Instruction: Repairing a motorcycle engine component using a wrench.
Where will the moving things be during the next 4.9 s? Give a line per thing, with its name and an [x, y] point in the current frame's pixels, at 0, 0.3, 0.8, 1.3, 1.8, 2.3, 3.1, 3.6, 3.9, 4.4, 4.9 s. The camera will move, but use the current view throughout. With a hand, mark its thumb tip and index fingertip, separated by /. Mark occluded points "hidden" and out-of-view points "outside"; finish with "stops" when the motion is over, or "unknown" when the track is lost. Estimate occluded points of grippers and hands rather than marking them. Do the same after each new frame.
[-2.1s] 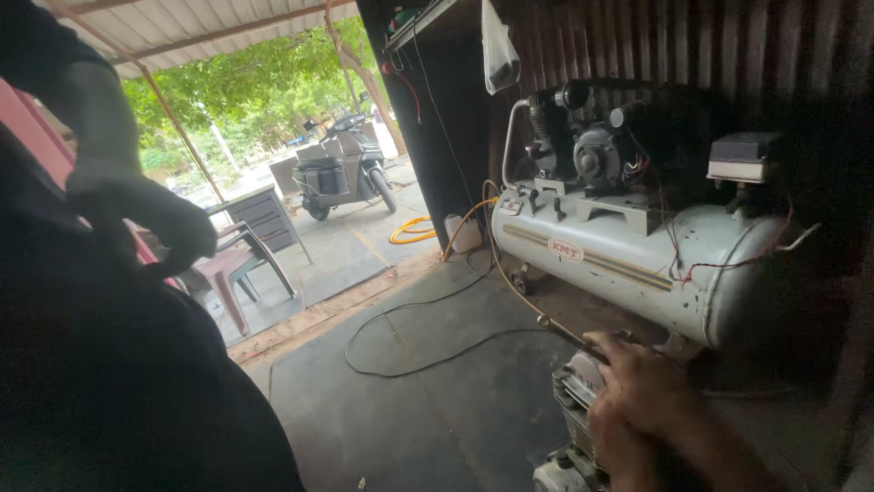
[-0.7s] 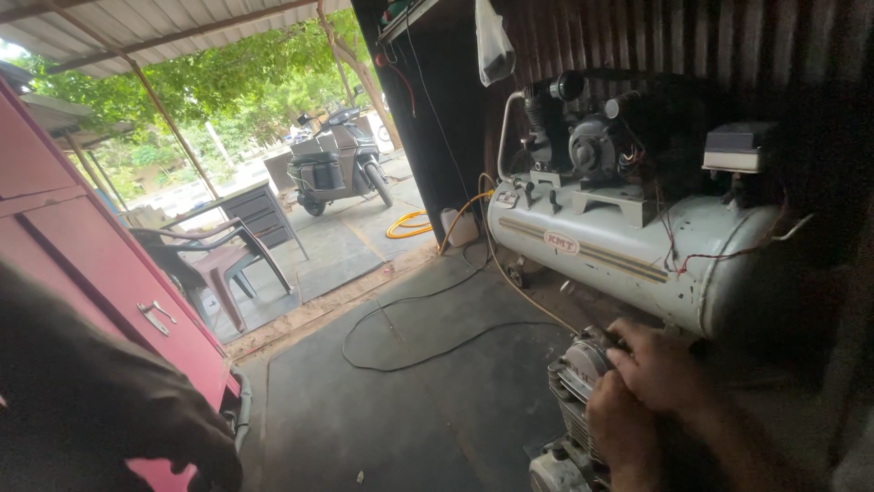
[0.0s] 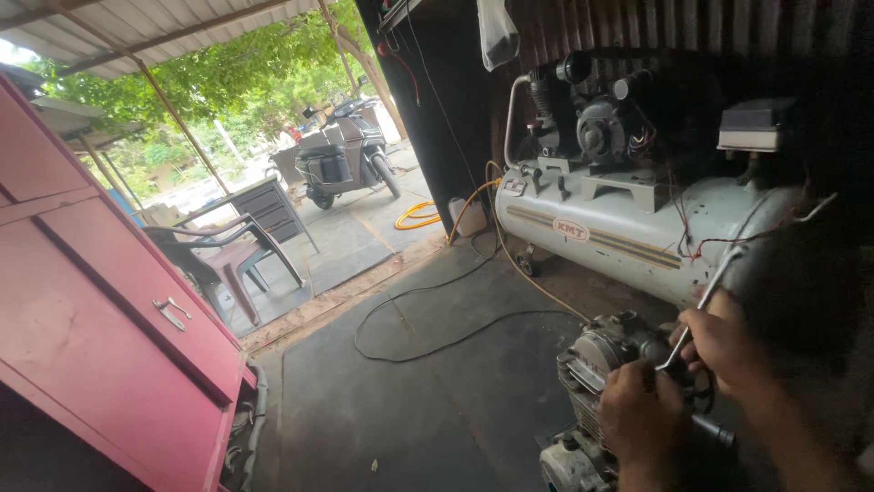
silver offset ring wrench: [702, 306] [606, 329] [700, 310] [592, 337] [705, 310] [595, 336] [683, 304] [623, 318] [635, 294] [684, 280] [617, 310]
left hand: [658, 374]/[650, 368] [647, 370]/[642, 372] [651, 369]/[648, 366] [644, 361]/[646, 369] [651, 369]/[643, 369] [652, 367]/[643, 373] [655, 374]/[626, 357] [652, 371]/[628, 358] [640, 372]/[637, 369] [654, 377]/[632, 363] [647, 374]/[639, 369]
right hand: [687, 315]/[693, 294] [612, 346]/[612, 326] [684, 316]/[691, 304] [612, 356]/[609, 325] [689, 315]/[698, 307] [601, 352]/[602, 338] [674, 309]/[673, 291] [622, 332]/[621, 309] [630, 320]/[632, 313] [674, 291]/[673, 262] [622, 330]/[624, 306]

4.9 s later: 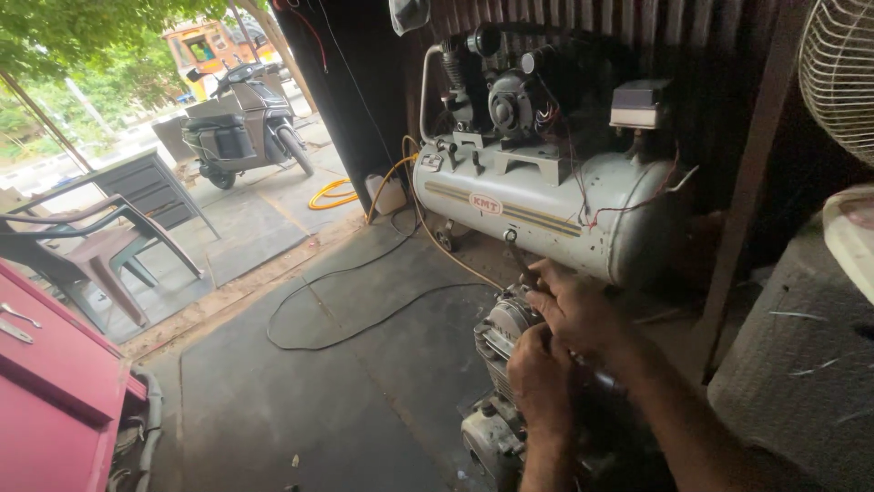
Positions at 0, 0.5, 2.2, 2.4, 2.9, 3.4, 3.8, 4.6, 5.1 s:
silver offset ring wrench: [527, 275] [530, 257] [569, 256] [617, 213] [581, 248] [553, 257] [629, 281] [567, 255] [555, 254]
left hand: [555, 332]/[548, 328] [556, 326]/[549, 329] [575, 343]/[564, 336] [565, 337]/[554, 321] [525, 343]/[510, 321] [511, 343]/[495, 326] [515, 346]/[500, 332] [514, 353]/[491, 335] [519, 353]/[495, 338]
right hand: [532, 293]/[533, 270] [533, 280]/[533, 261] [563, 268]/[569, 246] [605, 239]/[613, 234] [576, 267]/[579, 256] [559, 275]/[557, 265] [624, 268]/[620, 271] [563, 271]/[561, 256] [559, 276]/[555, 269]

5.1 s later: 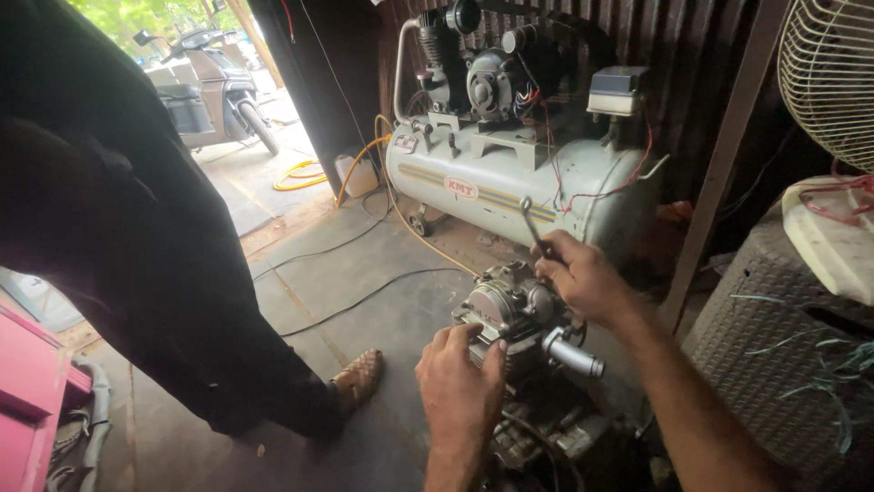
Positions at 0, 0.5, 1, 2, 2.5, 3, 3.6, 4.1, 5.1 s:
silver offset ring wrench: [538, 243] [604, 264] [555, 240] [600, 221] [554, 232] [546, 237] [599, 281] [593, 240] [524, 255]
left hand: [500, 345]/[475, 329] [503, 352]/[479, 330] [512, 366]/[480, 336] [521, 376]/[483, 347] [520, 375]/[482, 349] [523, 379]/[485, 350] stops
right hand: [541, 266]/[537, 259] [597, 257]/[593, 260] [553, 253]/[552, 241] [602, 229]/[587, 230] [556, 236]/[535, 236] [548, 239]/[526, 240] [600, 267]/[595, 277] [584, 247]/[583, 228] [533, 266]/[532, 254]

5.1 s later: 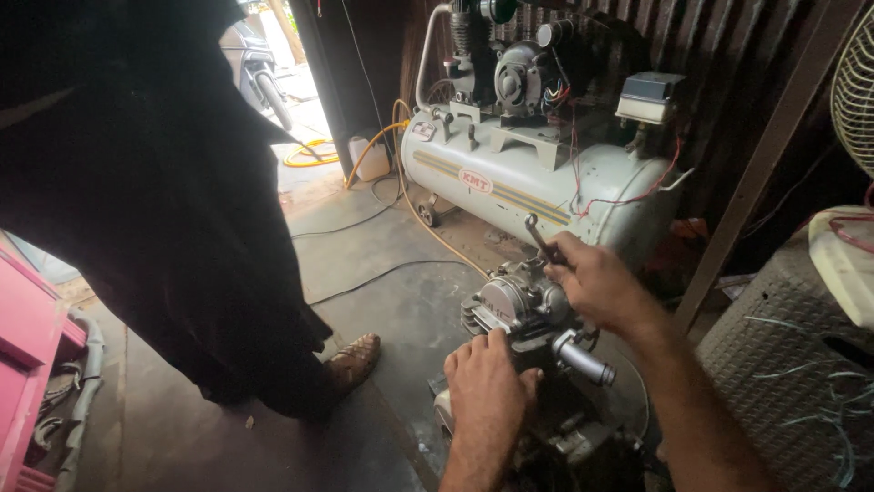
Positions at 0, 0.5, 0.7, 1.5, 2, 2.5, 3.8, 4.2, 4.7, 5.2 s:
silver offset ring wrench: [548, 253] [628, 283] [631, 243] [617, 272] [590, 241] [574, 242] [594, 236] [564, 249] [634, 273] [585, 239]
right hand: [555, 265]/[556, 253] [627, 269]/[624, 273] [626, 242]/[630, 233] [617, 258]/[613, 260] [588, 252]/[586, 235] [566, 256]/[567, 233] [590, 246]/[590, 218] [561, 260]/[561, 253] [629, 263]/[626, 265] [577, 250]/[579, 226]

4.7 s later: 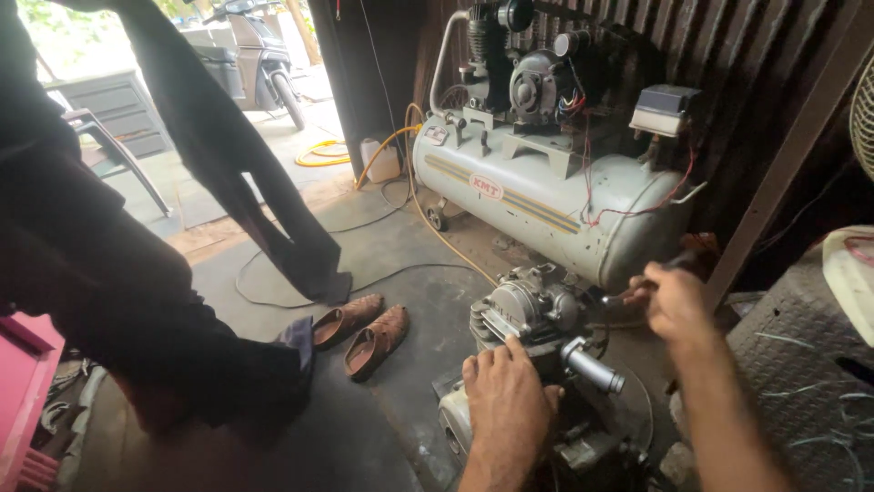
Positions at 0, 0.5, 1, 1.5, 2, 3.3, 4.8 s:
silver offset ring wrench: [645, 283] [599, 246] [629, 265] [648, 244] [580, 257] [627, 243] [637, 250]
right hand: [640, 272]/[636, 274] [591, 257]/[594, 233] [619, 255]/[621, 248] [646, 244]/[650, 231] [578, 267]/[582, 243] [610, 249]/[602, 253] [634, 248]/[622, 249]

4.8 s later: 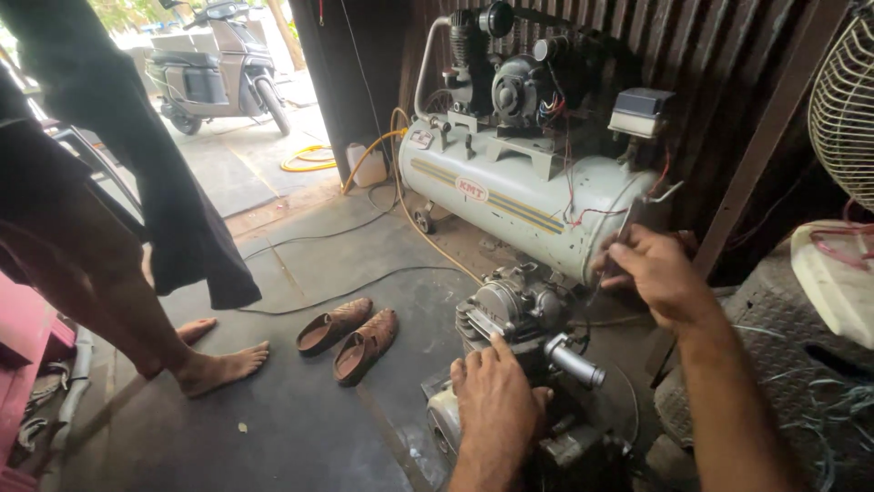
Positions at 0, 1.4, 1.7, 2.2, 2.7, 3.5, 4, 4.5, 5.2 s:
silver offset ring wrench: [616, 247] [607, 248] [600, 284] [597, 236] [609, 257] [579, 242] [565, 247] [603, 255] [596, 239]
right hand: [614, 246]/[602, 247] [597, 249]/[598, 232] [600, 269]/[594, 271] [584, 246]/[587, 233] [605, 246]/[604, 243] [570, 253]/[573, 240] [558, 261]/[559, 250] [602, 247]/[598, 247] [588, 247]/[587, 240]

